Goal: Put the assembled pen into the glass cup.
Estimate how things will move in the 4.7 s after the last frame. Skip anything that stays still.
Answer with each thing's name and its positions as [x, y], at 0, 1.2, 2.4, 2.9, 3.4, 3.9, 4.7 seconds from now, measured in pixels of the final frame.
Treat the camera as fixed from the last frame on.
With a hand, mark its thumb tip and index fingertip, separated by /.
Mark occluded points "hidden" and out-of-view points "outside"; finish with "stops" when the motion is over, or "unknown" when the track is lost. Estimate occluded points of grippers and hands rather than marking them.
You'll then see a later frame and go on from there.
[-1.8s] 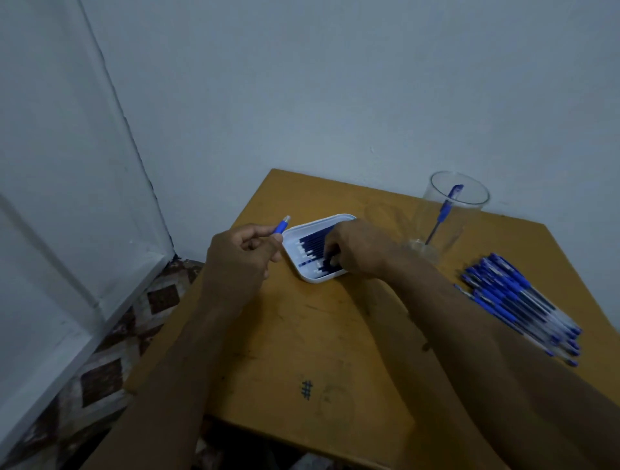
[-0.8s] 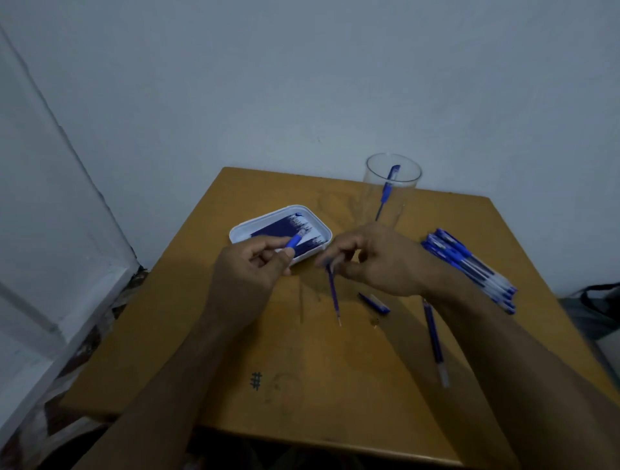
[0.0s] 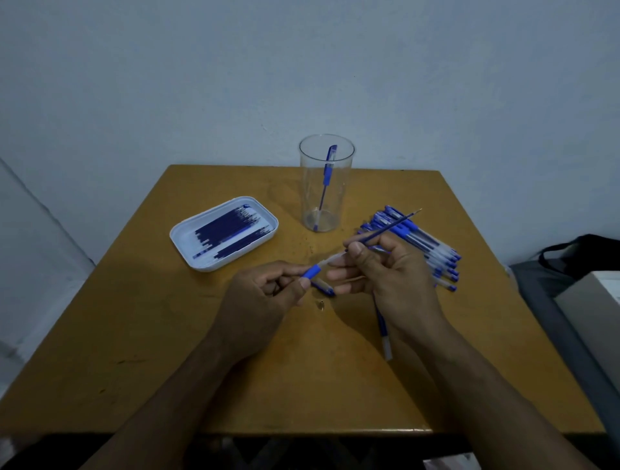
clear pen with blue grip: [308, 274] [294, 259] [310, 278] [312, 281] [313, 283] [302, 268] [305, 270]
thin blue ink refill: [373, 235] [303, 246] hidden hidden hidden hidden hidden
small metal pen tip: [321, 305] [321, 302] [328, 265] [328, 271] [327, 275] [320, 254] [324, 255]
blue and clear pen cap: [324, 288] [324, 288] [324, 288] [324, 288] [324, 288] [324, 288] [344, 255]
left hand: [303, 281]/[311, 267] [288, 264]/[293, 256] [305, 287]/[312, 268] [308, 289]/[315, 270] [309, 292]/[316, 272] [300, 276]/[303, 258] [302, 280]/[304, 259]
right hand: [355, 245]/[347, 245] [319, 304]/[309, 294] [336, 262]/[331, 260] [332, 265]/[328, 270] [332, 262]/[328, 262] [326, 262]/[327, 251] [347, 252]/[353, 242]

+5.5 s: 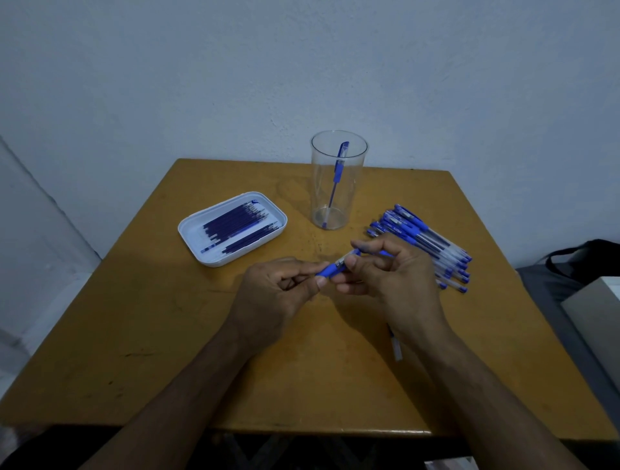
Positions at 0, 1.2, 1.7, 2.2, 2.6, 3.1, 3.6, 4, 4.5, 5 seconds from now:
clear pen with blue grip: [326, 272] [363, 120] [336, 185] [326, 180] stops
blue and clear pen cap: [347, 260] [384, 95] [345, 129] [318, 153] stops
clear pen with blue grip: hidden hidden hidden [386, 260] [387, 257] [371, 224] [326, 276] [320, 283] [320, 283] [309, 273]
blue and clear pen cap: hidden hidden hidden hidden [369, 241] [360, 216] [347, 258] [344, 269] [344, 271] [349, 252]
left hand: [320, 281]/[326, 262] [327, 258]/[327, 235] [325, 260]/[324, 235] [325, 260]/[323, 239] [326, 259]/[324, 237] [325, 259]/[326, 239] [321, 277]/[324, 278] [314, 288]/[320, 283] [321, 284]/[324, 297] [311, 272]/[317, 276]
right hand: [352, 258]/[352, 246] [383, 101]/[385, 78] [344, 136]/[340, 141] [366, 219]/[363, 227] [368, 240]/[370, 243] [350, 218]/[357, 215] [332, 257]/[337, 260] [339, 275]/[334, 270] [340, 274]/[336, 272] [352, 252]/[346, 248]

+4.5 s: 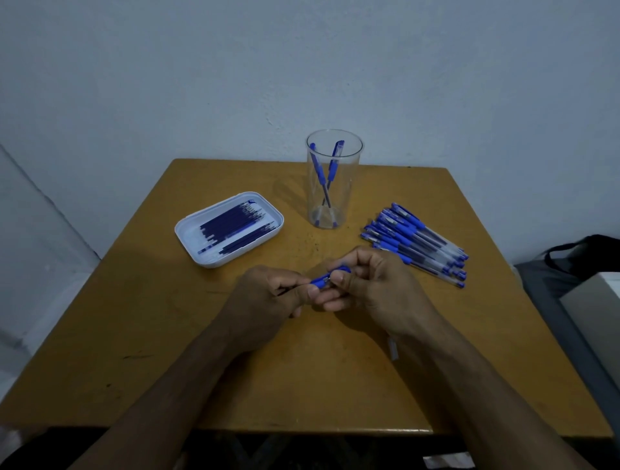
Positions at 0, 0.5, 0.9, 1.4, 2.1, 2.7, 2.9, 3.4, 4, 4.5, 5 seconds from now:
clear pen with blue grip: [316, 284] [304, 274] [292, 259] [307, 277] [315, 288] [313, 286] [313, 285] [312, 284] [306, 274] [296, 261] [299, 265]
blue and clear pen cap: [338, 272] [344, 253] [327, 281] stops
small metal pen tip: hidden [322, 263] [306, 243] [329, 264] [333, 283] [333, 278] [336, 275] [333, 275] [345, 254] [324, 294] [324, 295]
blue ink refill with clear end: hidden hidden hidden hidden hidden hidden hidden hidden [323, 263] [311, 248] [315, 252]
left hand: [316, 285]/[320, 297] [307, 273]/[313, 277] [290, 263]/[294, 249] [309, 286]/[311, 261] [313, 293]/[319, 279] [310, 291]/[316, 278] [310, 290]/[315, 279] [309, 291]/[316, 277] [304, 281]/[308, 270] [295, 269]/[296, 259] [299, 274]/[301, 261]
right hand: [336, 274]/[332, 273] [347, 252]/[341, 249] [327, 281]/[321, 267] [346, 246]/[336, 267] [332, 279]/[329, 279] [330, 266]/[335, 282] [330, 280]/[325, 272] [334, 262]/[338, 280] [348, 253]/[345, 252] [322, 287]/[319, 284] [321, 283]/[323, 269]

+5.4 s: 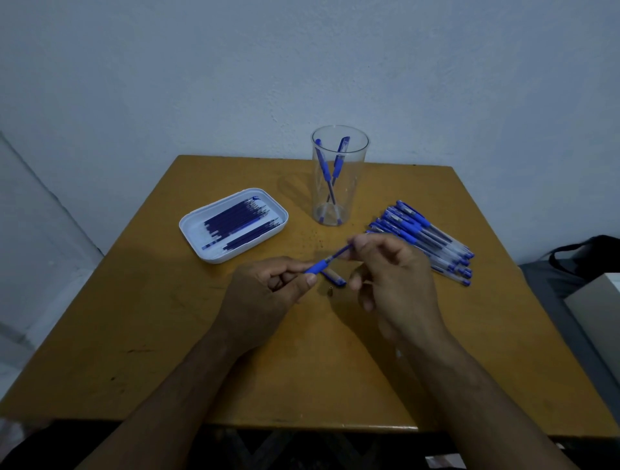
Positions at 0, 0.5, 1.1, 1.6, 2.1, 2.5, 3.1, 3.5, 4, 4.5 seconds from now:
clear pen with blue grip: [315, 269] [311, 266] [314, 268] [314, 269] [311, 264] [199, 214] [136, 219] [146, 215] [250, 227] [314, 258]
blue ink refill with clear end: [340, 253] [399, 283] [399, 286] [393, 291] [392, 290] [395, 324] stops
thin blue ink refill: hidden hidden hidden hidden hidden hidden [232, 246] [226, 235] [302, 256] [385, 227]
left hand: [312, 277]/[318, 263] [309, 273]/[312, 262] [311, 274]/[314, 264] [312, 275]/[315, 266] [308, 271]/[311, 260] [196, 218]/[199, 220] [130, 221]/[136, 224] [145, 216]/[147, 218] [248, 235]/[251, 230] [310, 265]/[316, 258]
right hand: [363, 236]/[351, 241] [391, 251]/[393, 238] [381, 278]/[389, 287] [373, 289]/[388, 287] [371, 284]/[388, 291] [275, 241]/[272, 237] [233, 242]/[225, 239] [228, 230]/[217, 230] [294, 241]/[282, 239] [368, 238]/[358, 234]

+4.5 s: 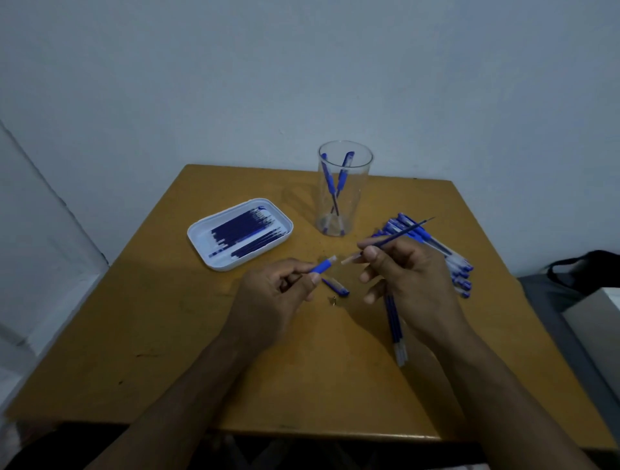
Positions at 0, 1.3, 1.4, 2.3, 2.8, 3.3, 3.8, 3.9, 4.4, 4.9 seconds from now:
clear pen with blue grip: [320, 268] [329, 279] [324, 273] [327, 278] [330, 285] [330, 286] [329, 283] [330, 286] [319, 272] [312, 263]
small metal pen tip: [333, 302] [333, 302] [333, 302] [360, 261] [351, 277] [350, 276] [347, 276] [351, 276] [340, 257] [328, 247]
thin blue ink refill: [389, 239] [363, 261] [343, 264] [345, 267] hidden hidden hidden hidden hidden hidden
left hand: [316, 275]/[322, 268] [326, 287]/[332, 274] [322, 281]/[328, 271] [322, 287]/[326, 273] [326, 293]/[331, 276] [328, 293]/[332, 275] [325, 291]/[329, 273] [326, 293]/[332, 275] [317, 281]/[319, 269] [309, 272]/[311, 263]
right hand: [373, 250]/[363, 246] [358, 259]/[352, 269] [350, 262]/[342, 264] [370, 258]/[366, 252] [357, 270]/[351, 271] [352, 275]/[349, 273] [350, 271]/[348, 270] [351, 277]/[345, 264] [340, 269]/[344, 255] [339, 282]/[338, 277]

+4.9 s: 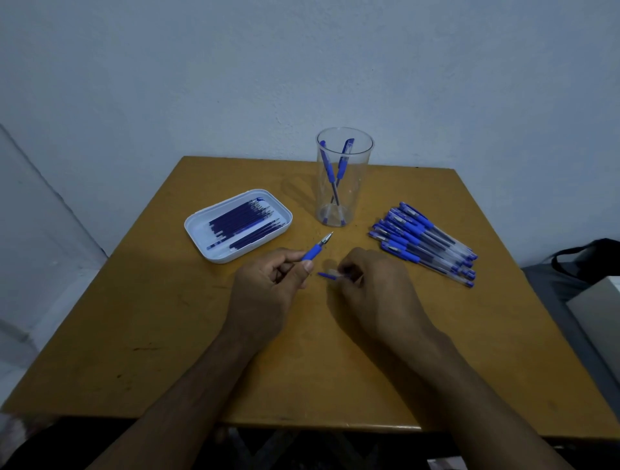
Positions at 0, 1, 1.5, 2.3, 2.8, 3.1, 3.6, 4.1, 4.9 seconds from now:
clear pen with blue grip: [311, 254] [324, 266] [325, 272] [394, 133] [346, 163] [348, 177] [340, 172] stops
blue and clear pen cap: [332, 275] [349, 253] [347, 260] [432, 110] [357, 128] [353, 136] [348, 146] stops
capped clear pen with blue grip: hidden hidden [425, 258] [425, 258] [425, 258] [425, 258] [417, 255] [409, 253] [377, 202]
left hand: [308, 262]/[310, 253] [322, 273]/[323, 255] [319, 278]/[326, 261] [333, 260]/[329, 227] [332, 262]/[325, 232] [332, 261]/[324, 234] [332, 260]/[324, 235] [333, 262]/[325, 236] [327, 255]/[324, 230]
right hand: [339, 272]/[338, 268] [356, 251]/[356, 240] [350, 257]/[351, 252] [428, 110]/[440, 88] [354, 126]/[355, 116] [350, 137]/[349, 145] [390, 214]/[387, 219] [397, 247]/[395, 249] [354, 208]/[366, 203]

